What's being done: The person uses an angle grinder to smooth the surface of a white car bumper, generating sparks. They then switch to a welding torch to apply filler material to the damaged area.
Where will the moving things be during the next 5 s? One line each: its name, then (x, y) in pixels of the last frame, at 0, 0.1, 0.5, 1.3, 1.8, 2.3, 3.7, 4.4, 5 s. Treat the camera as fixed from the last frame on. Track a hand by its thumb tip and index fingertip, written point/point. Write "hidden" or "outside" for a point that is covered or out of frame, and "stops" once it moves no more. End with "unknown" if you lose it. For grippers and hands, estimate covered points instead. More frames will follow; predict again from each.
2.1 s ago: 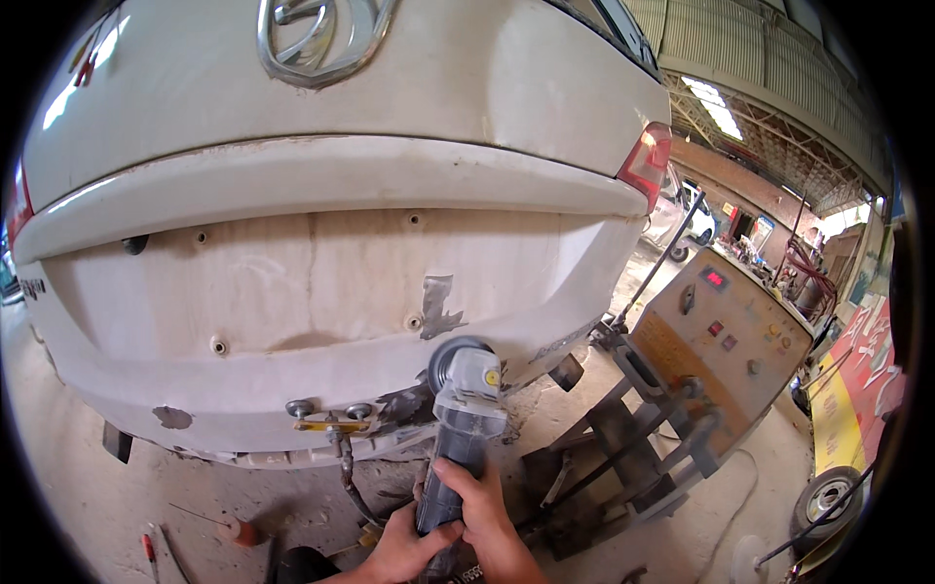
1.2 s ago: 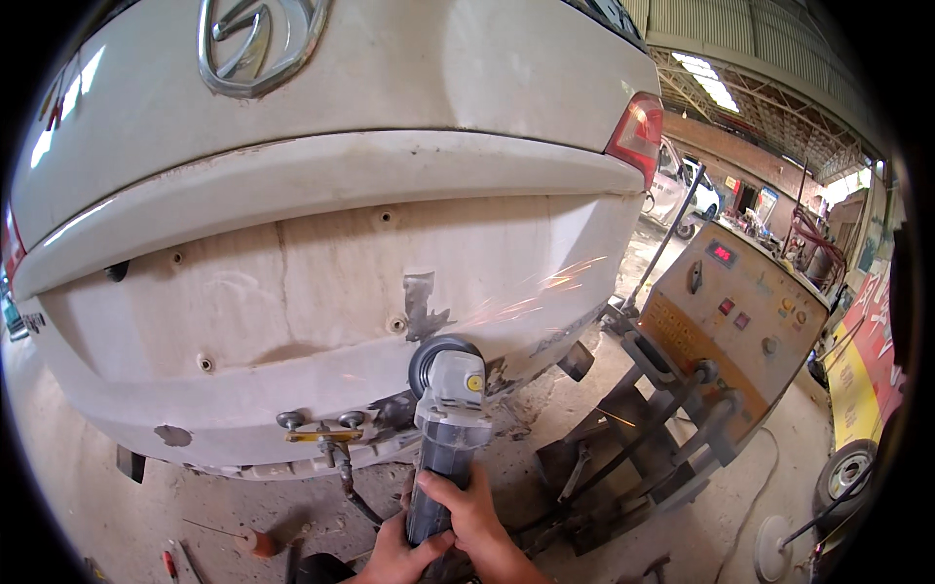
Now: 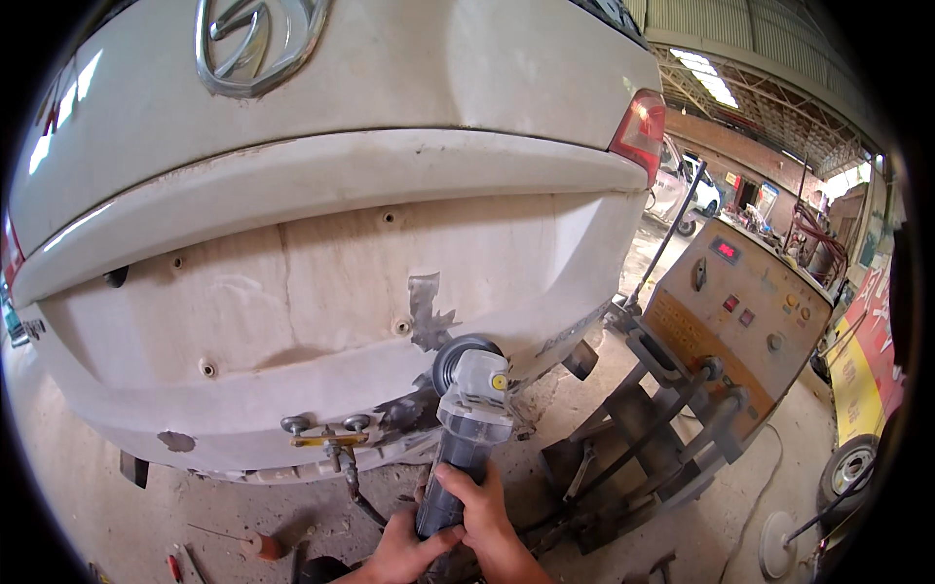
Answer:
grey angle grinder: (465, 435) (462, 434) (466, 423) (460, 441) (438, 446) (442, 447) (449, 430) (459, 421) (448, 388)
left hand: (458, 531)/(450, 521) (462, 530)/(453, 520) (463, 525)/(453, 513) (456, 533)/(447, 530) (447, 540)/(440, 533) (442, 543)/(438, 534) (448, 522)/(450, 512) (457, 511)/(457, 500) (451, 491)/(449, 480)
right hand: (438, 467)/(436, 468) (437, 467)/(435, 467) (443, 461)/(441, 460) (432, 474)/(428, 474) (418, 482)/(418, 483) (413, 484)/(412, 484) (418, 459)/(427, 452) (429, 446)/(434, 441) (421, 422)/(421, 419)

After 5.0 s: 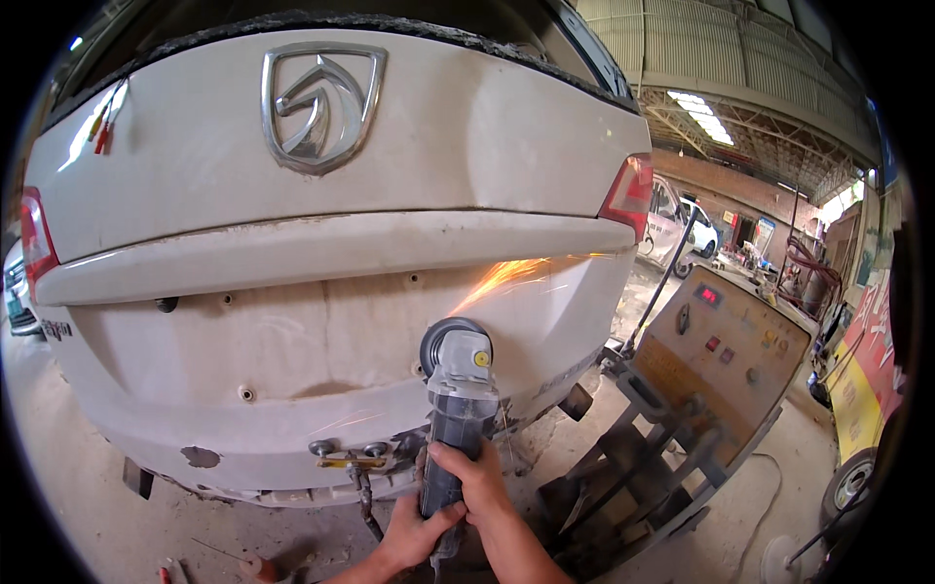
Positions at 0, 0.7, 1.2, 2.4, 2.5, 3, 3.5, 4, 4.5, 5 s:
grey angle grinder: (459, 420) (465, 425) (471, 466) (443, 477) (448, 493) (457, 475) (474, 474) (481, 460) (482, 449) (489, 462)
left hand: (459, 509)/(457, 502) (469, 515)/(460, 511) (462, 538)/(451, 533) (452, 556)/(452, 559) (454, 564)/(454, 565) (460, 552)/(458, 546) (470, 543)/(458, 539) (466, 534)/(455, 532) (468, 528)/(457, 525) (473, 531)/(463, 530)
right hand: (436, 447)/(436, 446) (449, 452)/(447, 450) (445, 489)/(445, 488) (426, 508)/(425, 510) (430, 513)/(429, 516) (443, 498)/(440, 500) (458, 487)/(453, 487) (464, 475)/(455, 476) (467, 469)/(459, 469) (472, 472)/(464, 474)

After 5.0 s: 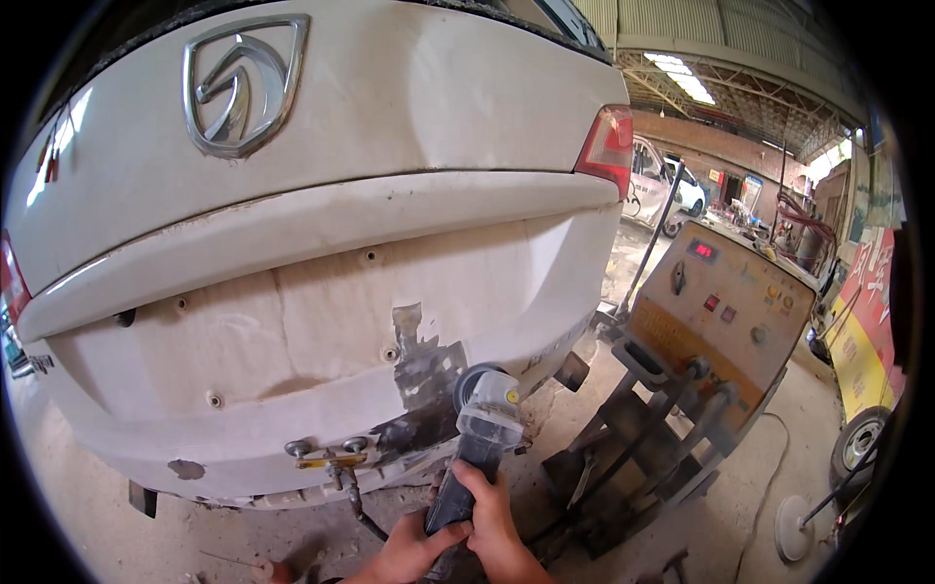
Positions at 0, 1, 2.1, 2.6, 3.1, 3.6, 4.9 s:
grey angle grinder: (478, 448) (474, 455) (435, 471) (438, 486) (430, 487) (442, 470) (459, 454)
left hand: (465, 524)/(458, 521) (462, 532)/(456, 529) (436, 555)/(437, 557) (436, 561)/(440, 564) (435, 561)/(439, 558) (438, 551)/(445, 550) (454, 536)/(452, 529)
right hand: (459, 461)/(452, 463) (455, 467)/(448, 471) (420, 497)/(416, 501) (415, 503)/(413, 507) (413, 508)/(412, 509) (421, 492)/(421, 497) (441, 475)/(438, 477)

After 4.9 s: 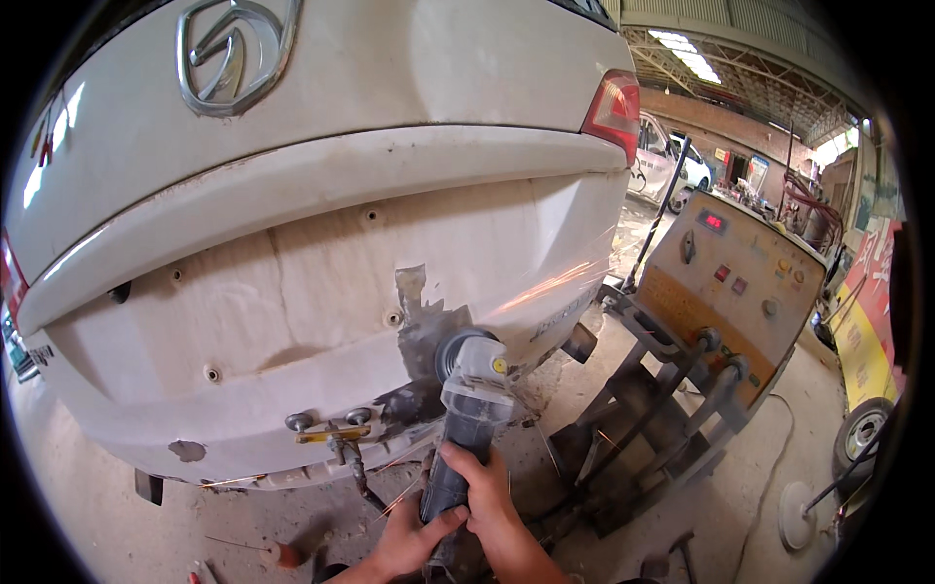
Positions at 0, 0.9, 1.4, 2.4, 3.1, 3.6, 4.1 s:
grey angle grinder: (466, 425) (492, 506) (482, 535) outside (369, 541) (352, 530) (353, 532)
left hand: (461, 513)/(459, 505) outside/(438, 553) outside/(440, 576) outside (374, 566)/(357, 569) (354, 558)/(327, 543) (344, 572)/(323, 550)
right hand: (447, 448)/(444, 450) (465, 521)/(475, 512) (459, 542)/(465, 532) outside (415, 573)/(413, 574) (521, 558)/(535, 552) (521, 551)/(539, 546)

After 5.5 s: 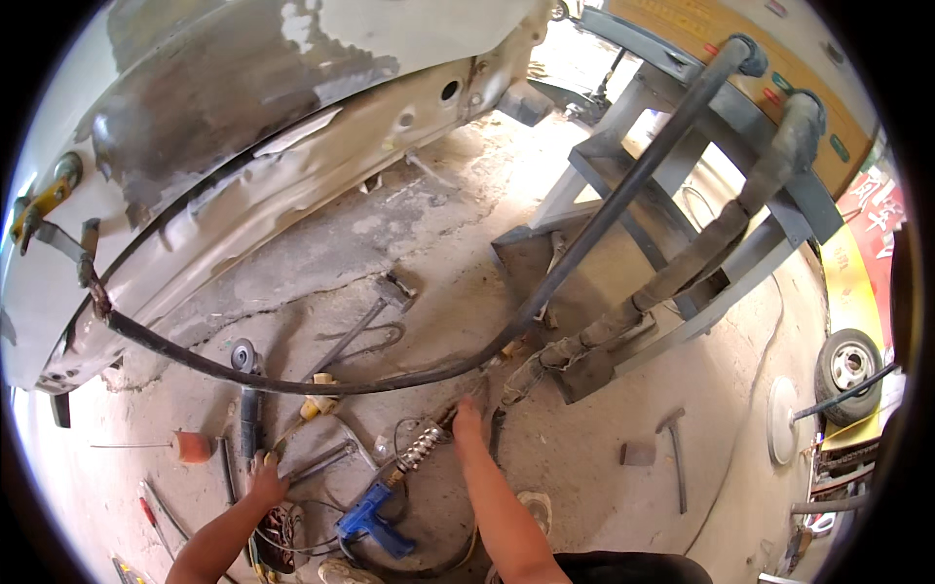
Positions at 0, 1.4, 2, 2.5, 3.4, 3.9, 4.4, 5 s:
dent-puller welding torch with brass tip: (450, 415) (383, 491) (254, 369) hidden hidden hidden hidden hidden
left hand: (289, 481)/(273, 452) (357, 499)/(352, 493) (382, 570)/(415, 580) outside unknown
right hand: (469, 397)/(462, 404) (408, 477)/(377, 504) (426, 340)/(329, 484) unknown

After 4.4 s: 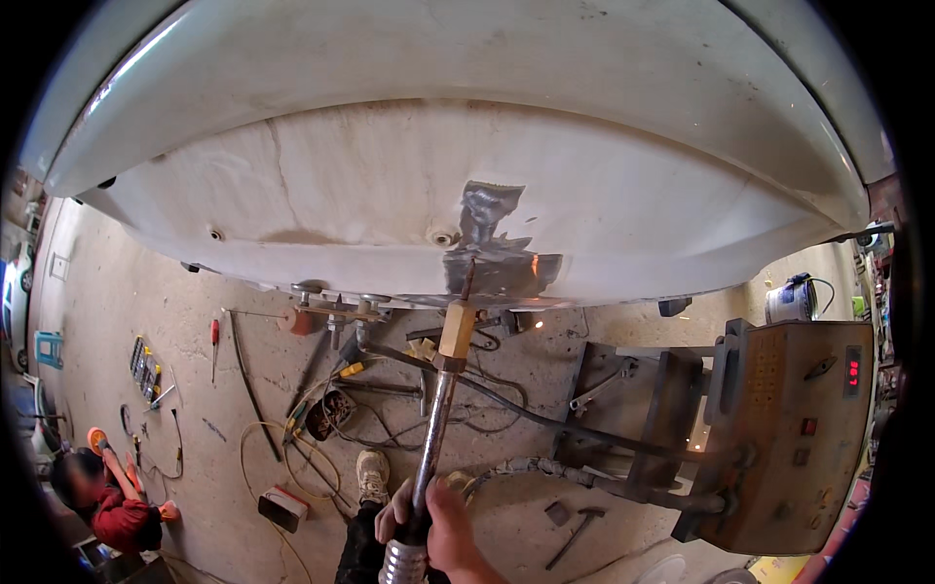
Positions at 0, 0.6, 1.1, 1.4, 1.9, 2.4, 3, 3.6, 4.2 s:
dent-puller welding torch with brass tip: (425, 479) (428, 486) (428, 486) (431, 479) (436, 478) (433, 480) (433, 473) (442, 475) (447, 476)
left hand: outside outside (389, 581)/outside (396, 582)/outside outside outside outside outside outside
right hand: (443, 475)/(403, 508) (447, 484)/(417, 522) (442, 495)/(411, 523) (445, 488)/(415, 518) (449, 488)/(419, 519) (449, 485)/(418, 518) (435, 490)/(409, 515) (452, 487)/(418, 514) (456, 488)/(422, 516)

